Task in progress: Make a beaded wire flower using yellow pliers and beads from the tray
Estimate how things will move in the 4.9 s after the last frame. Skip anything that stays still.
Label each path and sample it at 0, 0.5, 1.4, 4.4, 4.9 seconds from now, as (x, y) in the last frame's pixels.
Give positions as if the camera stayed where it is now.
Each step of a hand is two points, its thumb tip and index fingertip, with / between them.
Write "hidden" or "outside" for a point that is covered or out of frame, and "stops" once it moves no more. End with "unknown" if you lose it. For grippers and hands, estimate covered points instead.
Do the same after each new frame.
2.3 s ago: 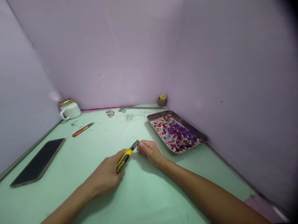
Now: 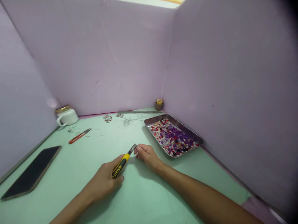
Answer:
left hand: (124, 178)/(129, 166) (123, 174)/(126, 178) (123, 178)/(125, 179) unknown

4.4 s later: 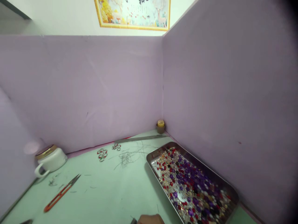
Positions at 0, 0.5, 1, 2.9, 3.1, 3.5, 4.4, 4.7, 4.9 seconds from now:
thin beaded wire piece: hidden hidden (130, 215) (128, 190) stops

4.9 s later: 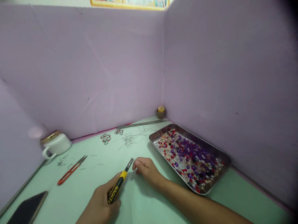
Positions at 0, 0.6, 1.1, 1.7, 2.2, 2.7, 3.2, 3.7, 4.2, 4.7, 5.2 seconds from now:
left hand: (118, 204)/(128, 189) (120, 198)/(127, 193) (119, 201)/(128, 175) (118, 201)/(123, 198) (116, 201)/(125, 174) (117, 200)/(122, 195) (111, 204)/(120, 171) (118, 204)/(125, 195) (113, 207)/(122, 174) (117, 205)/(122, 199) (114, 206)/(126, 180)

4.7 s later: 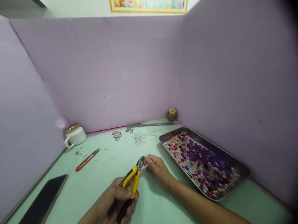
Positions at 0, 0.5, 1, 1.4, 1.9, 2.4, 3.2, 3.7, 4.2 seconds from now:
left hand: (131, 193)/(135, 189) (127, 195)/(137, 174) (131, 191)/(135, 184) (128, 194)/(138, 178) (131, 191)/(134, 187) (124, 191)/(133, 166) (131, 195)/(139, 184) (136, 198)/(137, 196) (132, 199)/(135, 195)

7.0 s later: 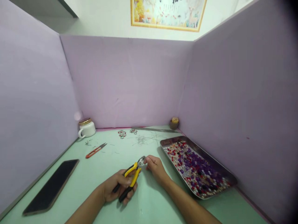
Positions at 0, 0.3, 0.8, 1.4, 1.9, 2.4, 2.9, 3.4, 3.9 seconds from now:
yellow and black pliers: (132, 174) (131, 176) (132, 179) (131, 175) (134, 175) (137, 174) (137, 175) (138, 179) (144, 180)
left hand: (131, 183)/(136, 175) (130, 183)/(139, 174) (129, 184)/(139, 171) (130, 183)/(137, 174) (130, 183)/(141, 171) (130, 183)/(141, 170) (130, 183)/(141, 172) (134, 188)/(137, 180) (139, 196)/(140, 190)

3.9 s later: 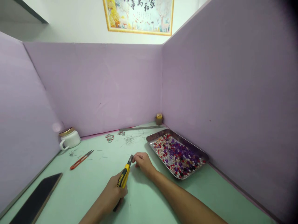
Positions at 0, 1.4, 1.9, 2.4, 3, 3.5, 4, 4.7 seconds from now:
yellow and black pliers: (125, 174) (122, 176) (107, 168) (85, 169) (82, 173) (82, 173) (86, 169) (89, 164)
thin beaded wire piece: (134, 156) (134, 157) (133, 156) (126, 164) (128, 177) (127, 180) (128, 177) (130, 173)
left hand: (125, 192)/(126, 185) (127, 189)/(126, 187) (112, 174)/(112, 172) (90, 173)/(84, 171) (128, 177)/(131, 178) (126, 178)/(126, 177) (88, 178)/(85, 174) (87, 170)/(97, 162)
right hand: (135, 158)/(133, 163) (135, 157)/(134, 163) (136, 155)/(134, 159) (130, 163)/(126, 165) (128, 178)/(127, 192) (128, 179)/(128, 191) (128, 177)/(128, 189) (130, 173)/(129, 183)

